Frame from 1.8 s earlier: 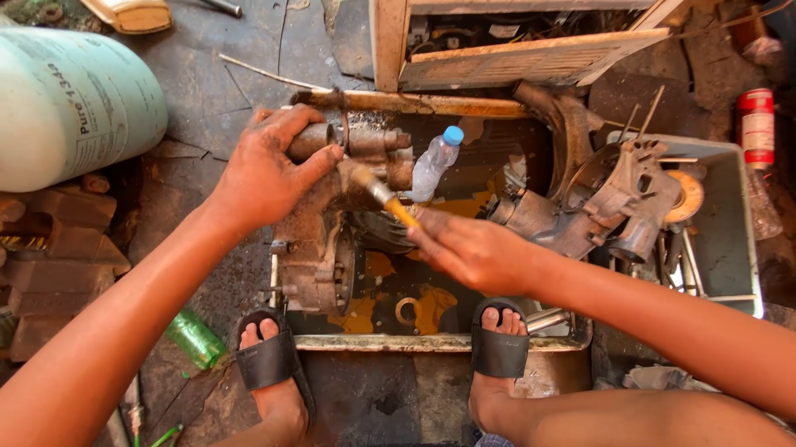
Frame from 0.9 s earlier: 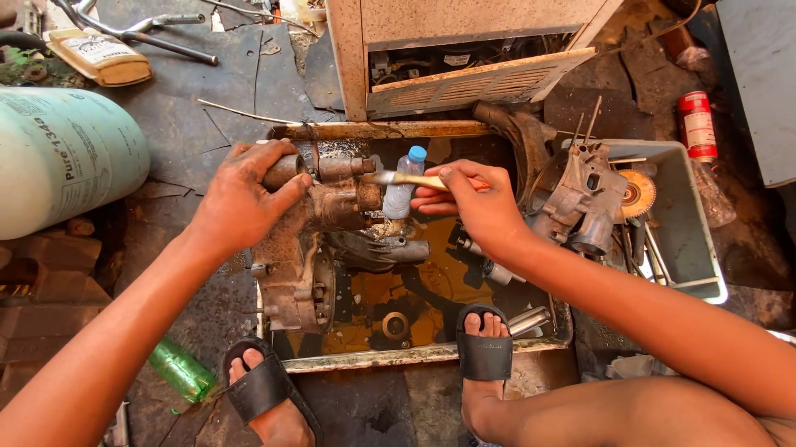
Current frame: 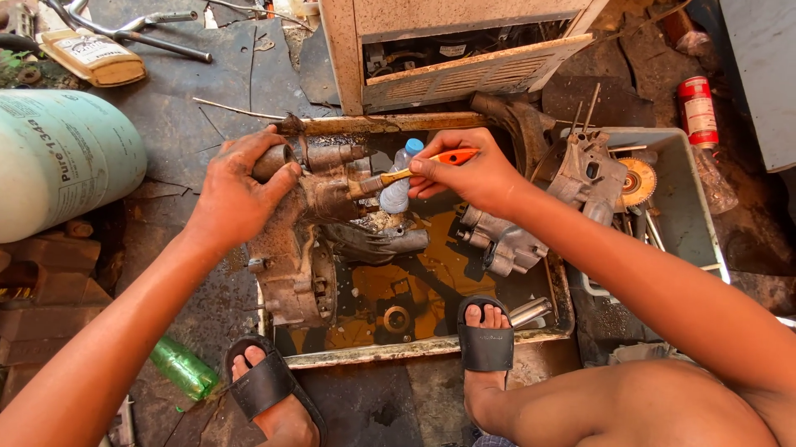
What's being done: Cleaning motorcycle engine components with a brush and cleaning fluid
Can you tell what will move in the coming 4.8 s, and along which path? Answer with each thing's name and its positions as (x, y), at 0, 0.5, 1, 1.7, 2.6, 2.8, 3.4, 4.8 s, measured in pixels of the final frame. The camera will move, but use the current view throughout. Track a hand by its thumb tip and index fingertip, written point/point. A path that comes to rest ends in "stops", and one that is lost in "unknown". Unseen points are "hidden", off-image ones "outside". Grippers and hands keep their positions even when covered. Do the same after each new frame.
paintbrush with yellow and orange handle: (413, 171) (402, 201) (398, 208) (395, 202) (398, 214) (398, 207) (379, 194) (376, 242)
left hand: (292, 166)/(287, 148) (292, 154)/(285, 150) (290, 155)/(289, 140) (290, 156)/(291, 141) (289, 154)/(290, 139) (288, 153)/(291, 139) (299, 156)/(298, 141) (288, 148)/(296, 133)
right hand: (411, 161)/(411, 158) (401, 210)/(398, 207) (401, 225)/(398, 221) (400, 224)/(394, 220) (400, 227)/(394, 220) (397, 220)/(394, 215) (379, 210)/(378, 208) (391, 261)/(379, 248)

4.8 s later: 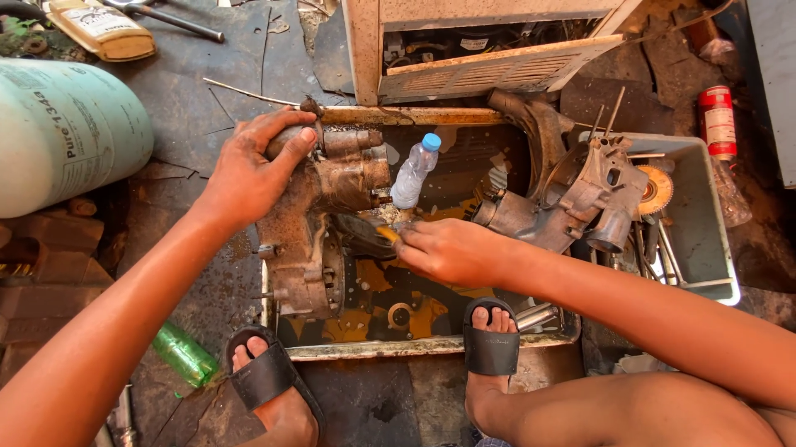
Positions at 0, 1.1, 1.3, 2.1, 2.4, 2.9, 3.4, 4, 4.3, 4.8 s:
paintbrush with yellow and orange handle: (393, 237) (383, 155) (377, 150) (386, 154) (382, 138) (386, 141) (402, 143) (387, 119) (381, 163) (478, 141)
left hand: (310, 135)/(318, 120) (275, 113)/(311, 113) (280, 117)/(301, 108) (282, 107)/(236, 119) (287, 114)/(268, 125) (292, 120)/(271, 134) (296, 121)/(275, 134) (289, 117)/(266, 119) (290, 120)/(270, 124) (294, 119)/(273, 126)
right hand: (407, 258)/(395, 244) (383, 166)/(377, 168) (379, 155)/(372, 159) (386, 151)/(383, 151) (385, 146)/(378, 147) (397, 148)/(395, 148) (408, 142)/(414, 143) (392, 136)/(390, 139) (375, 152)/(373, 159) (453, 102)/(440, 140)

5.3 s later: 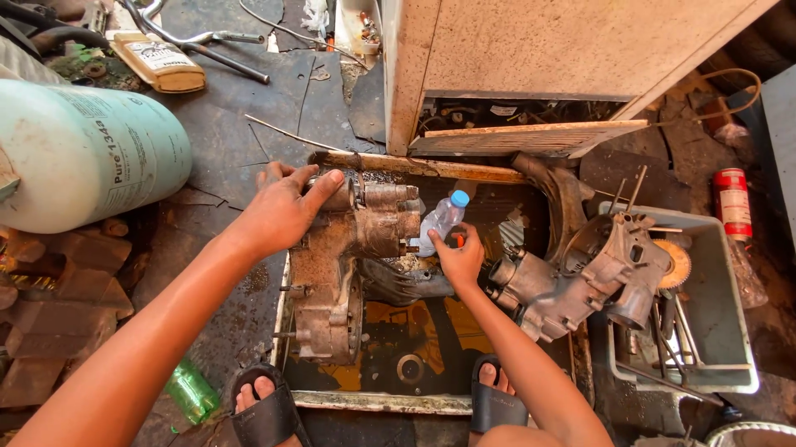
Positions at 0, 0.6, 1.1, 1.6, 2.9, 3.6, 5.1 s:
paintbrush with yellow and orange handle: (458, 240) (537, 242) (526, 285) (453, 283) (434, 210) (428, 238) (465, 299)
grimy metal engine crankcase half: (335, 262) (335, 267) (335, 276) (333, 275) (327, 283) (325, 270) (327, 267)
clear plastic bottle with blue cap: (440, 222) (507, 225) (483, 279) (431, 333) (391, 273) (399, 297) (429, 311)
left hand: (340, 171)/(315, 173) (338, 174)/(316, 172) (346, 192)/(323, 186) (348, 186)/(322, 178) (349, 182)/(329, 184) (343, 175)/(322, 184) (342, 180)/(322, 183)
right hand: (430, 233)/(457, 226) (512, 220)/(517, 212) (504, 270)/(509, 251) (412, 323)/(428, 282) (373, 269)/(378, 260) (375, 294)/(374, 292) (441, 320)/(446, 310)

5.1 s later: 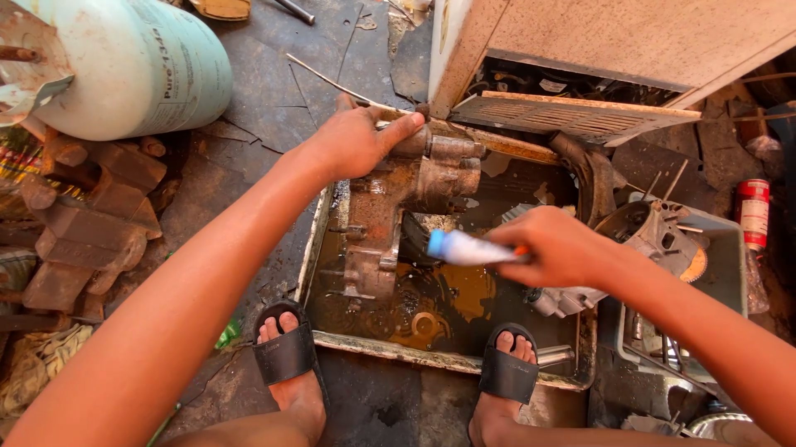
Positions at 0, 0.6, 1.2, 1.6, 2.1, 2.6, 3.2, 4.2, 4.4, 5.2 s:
paintbrush with yellow and orange handle: (520, 252) (556, 187) (529, 218) (472, 241) (430, 230) (429, 244) (416, 224) (417, 206) (421, 193) (435, 199)
clear plastic bottle with blue cap: (498, 252) (531, 175) (520, 195) stops
left hand: (421, 117)/(387, 123) (409, 98)/(373, 108) (414, 105)/(376, 115) (422, 119)/(374, 116) (423, 128)/(382, 129) (418, 121)/(382, 130) (418, 116)/(380, 122) (415, 112)/(380, 128) stops
right hand: (494, 269)/(498, 260) (517, 190)/(526, 182) (524, 230)/(537, 235) (473, 278)/(474, 243) (440, 266)/(437, 257) (434, 266)/(434, 260) (417, 249)/(407, 233) (418, 223)/(415, 209) (424, 207)/(416, 192) (436, 223)/(435, 216)

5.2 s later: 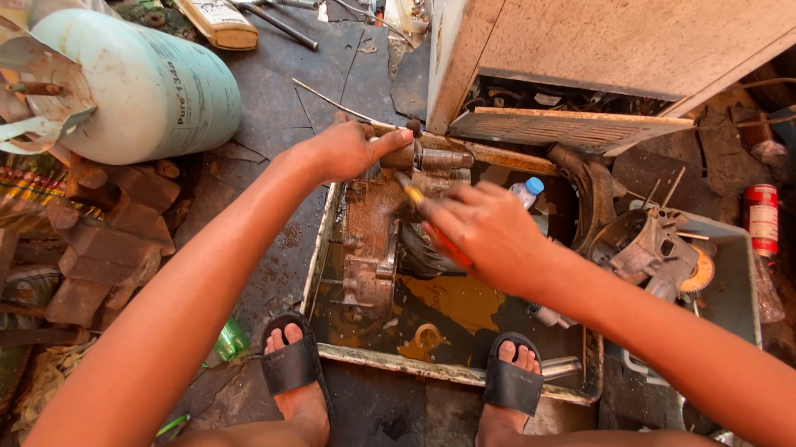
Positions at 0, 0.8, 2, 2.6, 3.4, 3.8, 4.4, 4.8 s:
paintbrush with yellow and orange handle: (427, 211) (423, 216) (433, 260) (436, 263) (415, 284) (403, 280) (383, 283) (373, 311)
left hand: (410, 133)/(377, 148) (410, 149)/(354, 150) (411, 141)/(354, 153) (411, 143)/(352, 150) (411, 134)/(353, 138) (421, 140)/(357, 140) (415, 134)/(359, 135) (417, 132)/(355, 144)
right hand: (427, 233)/(427, 227) (424, 248)/(421, 232) (437, 277)/(433, 266) (440, 274)/(437, 265) (419, 288)/(418, 283) (408, 289)/(409, 285) (386, 304)/(389, 293) (372, 321)/(387, 313)

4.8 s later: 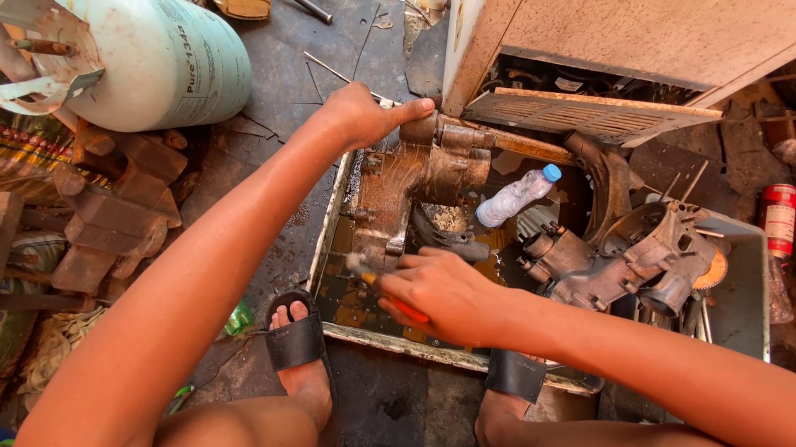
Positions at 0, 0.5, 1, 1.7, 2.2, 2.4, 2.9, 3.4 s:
paintbrush with yellow and orange handle: (382, 288) (395, 299) (409, 291) (428, 277) (428, 301) (425, 315) (430, 278) (425, 315)
left hand: (434, 103)/(367, 116) (436, 104)/(378, 128) (436, 106)/(376, 132) (434, 106)/(372, 123) (434, 103)/(371, 122) (434, 104)/(371, 120) (434, 101)/(366, 107) (430, 108)/(366, 132)
right hand: (381, 298)/(396, 291) (393, 311)/(406, 304) (410, 309)/(416, 297) (428, 303)/(430, 289) (430, 312)/(428, 299) (433, 323)/(440, 320) (435, 300)/(427, 280) (429, 329)/(443, 323)

